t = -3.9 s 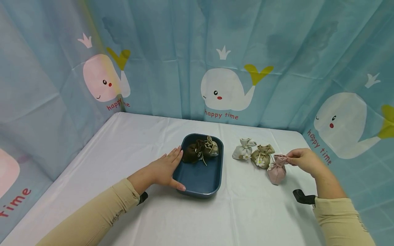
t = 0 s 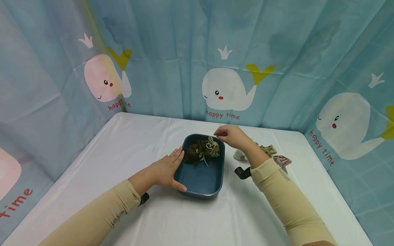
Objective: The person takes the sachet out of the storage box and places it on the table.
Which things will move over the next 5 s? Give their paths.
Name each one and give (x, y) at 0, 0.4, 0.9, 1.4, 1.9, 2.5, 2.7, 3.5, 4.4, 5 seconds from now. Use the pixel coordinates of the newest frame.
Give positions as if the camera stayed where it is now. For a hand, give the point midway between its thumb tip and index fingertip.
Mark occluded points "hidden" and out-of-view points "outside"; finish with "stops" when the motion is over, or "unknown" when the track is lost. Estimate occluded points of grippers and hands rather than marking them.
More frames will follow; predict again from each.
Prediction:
beige drawstring sachet: (213, 148) (213, 148) (213, 148) (213, 149) (213, 149) (212, 152) (212, 152) (214, 152) (234, 149) (251, 157)
right hand: (212, 137) (206, 136) (205, 138) (209, 141) (208, 143) (209, 142) (210, 141) (214, 140) (238, 138) (257, 148)

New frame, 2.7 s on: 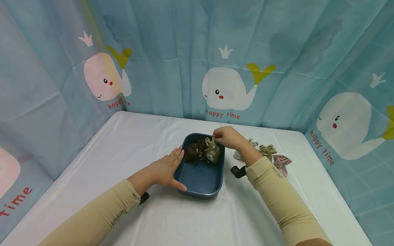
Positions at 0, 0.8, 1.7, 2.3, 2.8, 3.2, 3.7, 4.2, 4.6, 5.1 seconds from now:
beige drawstring sachet: (212, 152) (214, 152) (235, 149) (252, 158) (262, 166) (264, 171) (267, 173) (267, 174) (268, 170) (268, 170)
right hand: (210, 141) (214, 139) (238, 138) (257, 148) (265, 157) (269, 161) (269, 164) (267, 165) (271, 159) (268, 154)

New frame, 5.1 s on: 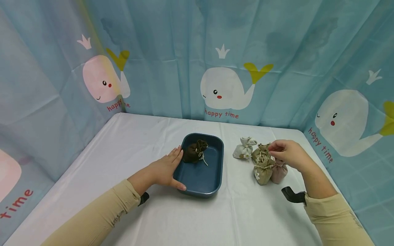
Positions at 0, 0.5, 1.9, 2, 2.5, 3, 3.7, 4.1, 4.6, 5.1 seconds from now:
dark brown drawstring sachet: (194, 152) (194, 152) (194, 152) (194, 152) (193, 152) (194, 153) (203, 154) (212, 151) (229, 150) (240, 154)
right hand: (266, 153) (246, 146) (202, 148) (201, 149) (200, 149) (199, 146) (206, 141) (215, 139) (235, 137) (247, 141)

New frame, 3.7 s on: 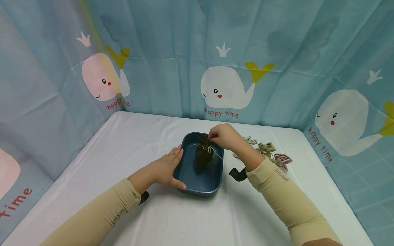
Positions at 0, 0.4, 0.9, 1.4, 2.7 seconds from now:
dark brown drawstring sachet: (204, 153) (213, 150) (230, 149) (241, 153) hidden
right hand: (206, 140) (216, 138) (236, 136) (247, 140) unknown

